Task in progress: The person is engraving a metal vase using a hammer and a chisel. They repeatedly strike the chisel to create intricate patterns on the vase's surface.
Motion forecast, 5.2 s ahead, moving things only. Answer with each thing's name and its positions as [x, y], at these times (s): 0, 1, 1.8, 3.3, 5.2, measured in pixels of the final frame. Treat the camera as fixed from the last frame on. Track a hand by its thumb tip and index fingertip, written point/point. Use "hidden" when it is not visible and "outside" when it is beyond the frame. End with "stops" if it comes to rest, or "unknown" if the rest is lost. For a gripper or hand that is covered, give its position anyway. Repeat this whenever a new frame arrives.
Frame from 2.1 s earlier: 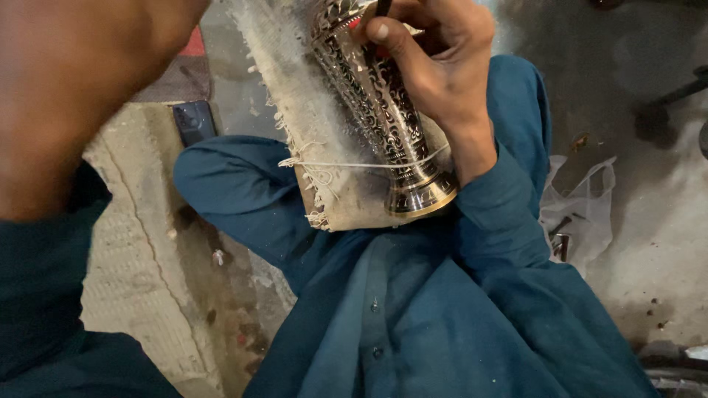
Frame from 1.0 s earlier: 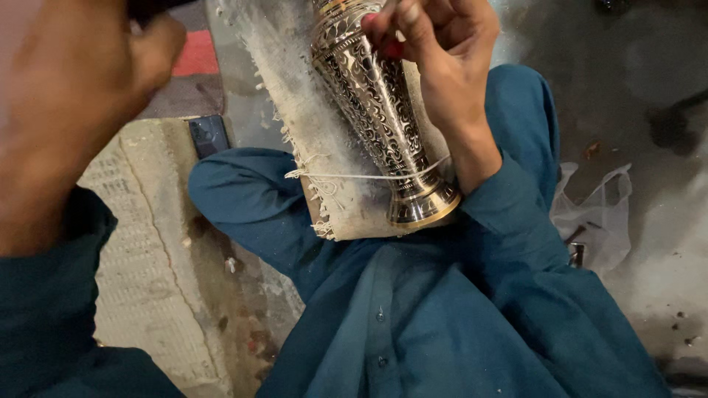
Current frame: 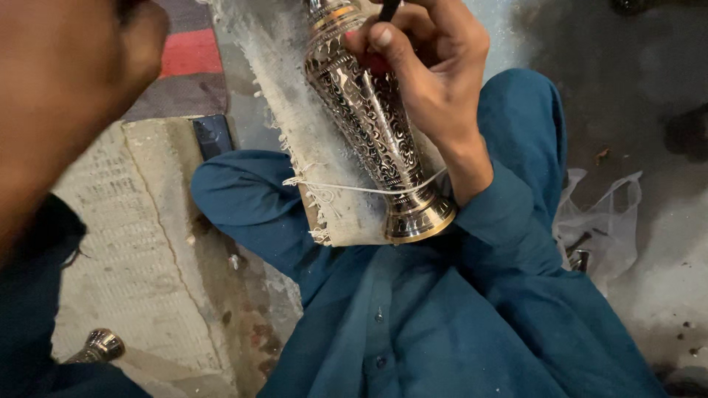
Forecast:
dark wooden mallet stick: [131, 6] [141, 20] hidden [238, 186] [244, 147]
small dark metal chisel: [388, 12] [375, 24] [373, 16] hidden hidden
left hand: [128, 29]/[123, 35] [157, 31]/[147, 36] [124, 19]/[122, 36] [265, 201]/[250, 189] [240, 170]/[221, 162]
right hand: [377, 31]/outside [367, 37]/[367, 14] [362, 38]/[364, 3] outside [336, 73]/[330, 71]

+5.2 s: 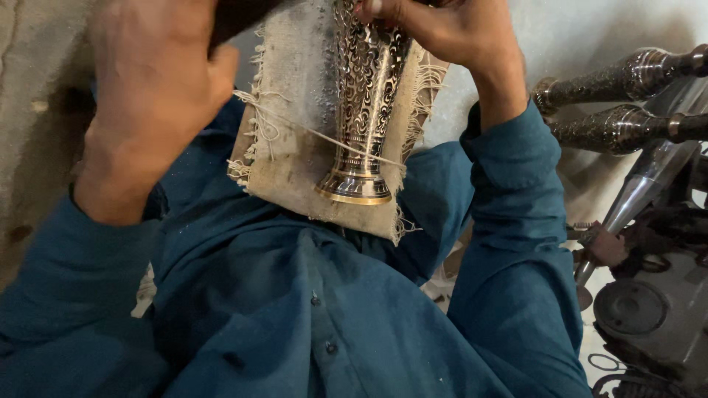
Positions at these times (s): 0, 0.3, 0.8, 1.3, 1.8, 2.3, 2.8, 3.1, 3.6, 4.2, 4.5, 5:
dark wooden mallet stick: [238, 13] [216, 3] [215, 5] outside outside outside outside outside outside [227, 78] [205, 89] [205, 89]
small dark metal chisel: hidden hidden hidden hidden hidden outside outside outside [399, 3] [443, 27] [489, 30] [455, 207]
left hand: [212, 36]/[203, 5] [200, 29]/outside [217, 21]/[204, 2] [199, 23]/outside [198, 13]/outside [215, 10]/outside [230, 36]/outside [200, 28]/outside [199, 49]/outside [250, 97]/[242, 44] [400, 221]/[418, 207] [383, 220]/[391, 212]
right hand: [379, 10]/[371, 7] [377, 8]/[373, 4] [382, 10]/[373, 4] [385, 3]/outside [386, 1]/outside outside outside [359, 4]/outside outside [403, 33]/[435, 18] [465, 5]/[473, 12] [455, 204]/[454, 201]

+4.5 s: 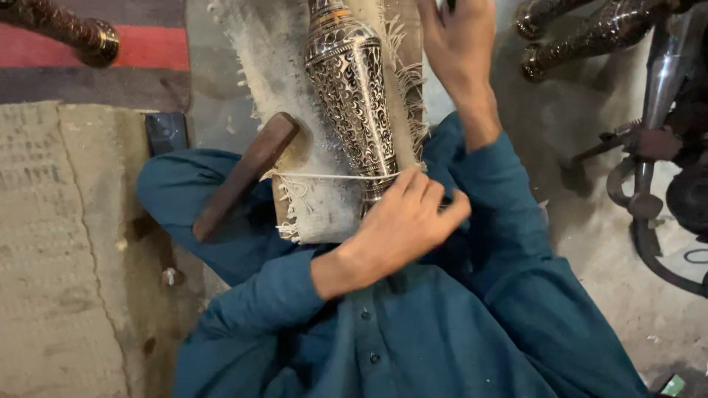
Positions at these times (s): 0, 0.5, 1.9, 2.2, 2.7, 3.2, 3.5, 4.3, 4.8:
engraved metal vase: [354, 105] [354, 105] [365, 117] stops
dark wooden mallet stick: [246, 177] [246, 177] [228, 77] [212, 55] [182, 52] [192, 60] [197, 54] [206, 44] [201, 46]
small dark metal chisel: [448, 7] [488, 165] hidden hidden hidden hidden hidden hidden hidden
left hand: [445, 208]/[454, 189] [430, 214]/[433, 205] [246, 147]/[220, 102] [208, 99]/[178, 34] [188, 80]/[161, 17] [183, 90]/[172, 71] [183, 82]/[176, 57] [184, 75]/[173, 42] [192, 77]/[175, 26]
right hand: outside [486, 162]/[484, 160] [335, 40]/[331, 36] [333, 40]/[332, 36] [336, 32]/[335, 37] [349, 34]/[339, 51] [350, 31]/[336, 47] [337, 33]/[333, 38] [341, 33]/[338, 36]

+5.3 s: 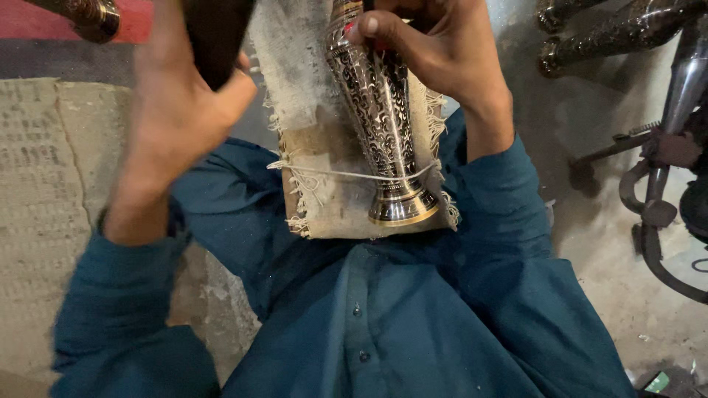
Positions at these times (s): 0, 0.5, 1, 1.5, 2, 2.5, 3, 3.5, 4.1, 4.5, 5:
dark wooden mallet stick: [218, 31] [231, 6] [205, 11] [220, 12] [217, 12] outside outside [244, 46] [246, 2] [209, 7] [221, 15]
small dark metal chisel: hidden outside [375, 5] [379, 7] [382, 8] [383, 4] [383, 0] [419, 12] [406, 18] stops
left hand: [240, 70]/outside [200, 60]/outside [203, 48]/outside [205, 44]/[203, 13] [185, 35]/[194, 23] [205, 32]/[207, 13] [227, 25]/outside [301, 102]/[271, 48] [215, 28]/outside [193, 24]/[174, 19] [214, 21]/[205, 17]
right hand: [369, 24]/[368, 24] [366, 18]/outside [376, 25]/[374, 24] [381, 24]/[378, 22] [381, 18]/[377, 22] [382, 17]/[380, 18] [384, 18]/outside [411, 28]/[409, 15] [399, 33]/[400, 8] [405, 26]/[403, 23] [399, 27]/[400, 25]

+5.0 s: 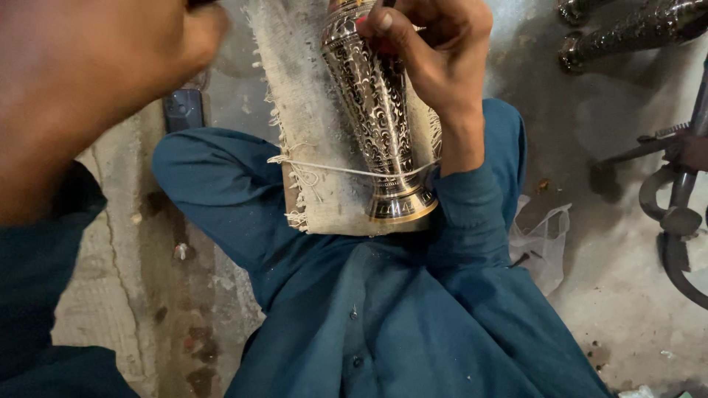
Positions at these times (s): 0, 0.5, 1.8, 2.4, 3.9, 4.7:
dark wooden mallet stick: [199, 3] hidden outside [166, 45] [212, 17] [215, 6]
small dark metal chisel: [387, 6] [389, 1] outside outside outside outside
left hand: [192, 9]/[184, 5] outside [210, 31]/outside [268, 100]/[234, 61] [191, 46]/[188, 25] [190, 29]/[184, 23]
right hand: [381, 15]/[383, 13] [384, 10]/[386, 12] outside outside [369, 9]/[363, 2] [367, 4]/[366, 5]

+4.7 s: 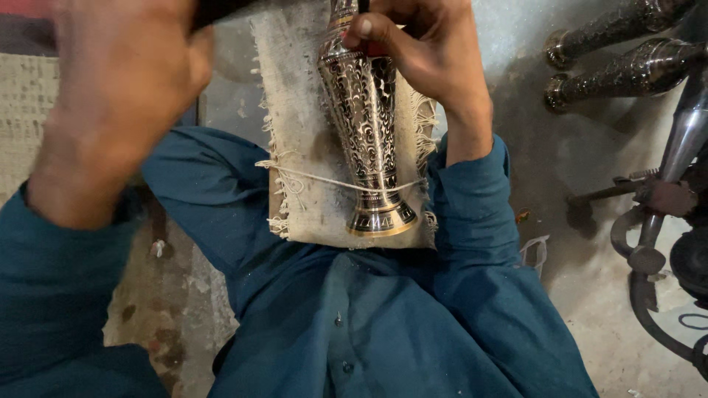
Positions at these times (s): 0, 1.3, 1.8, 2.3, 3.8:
dark wooden mallet stick: [216, 9] [218, 8] [250, 157] [239, 166] [235, 174]
small dark metal chisel: [363, 7] outside [471, 2] outside [416, 35]
left hand: [189, 27]/[182, 21] [195, 65]/outside [257, 179]/[253, 130] [428, 233]/[437, 219] [291, 167]/[285, 148]
right hand: [364, 24]/[362, 25] [410, 1]/outside outside outside [400, 49]/[408, 25]

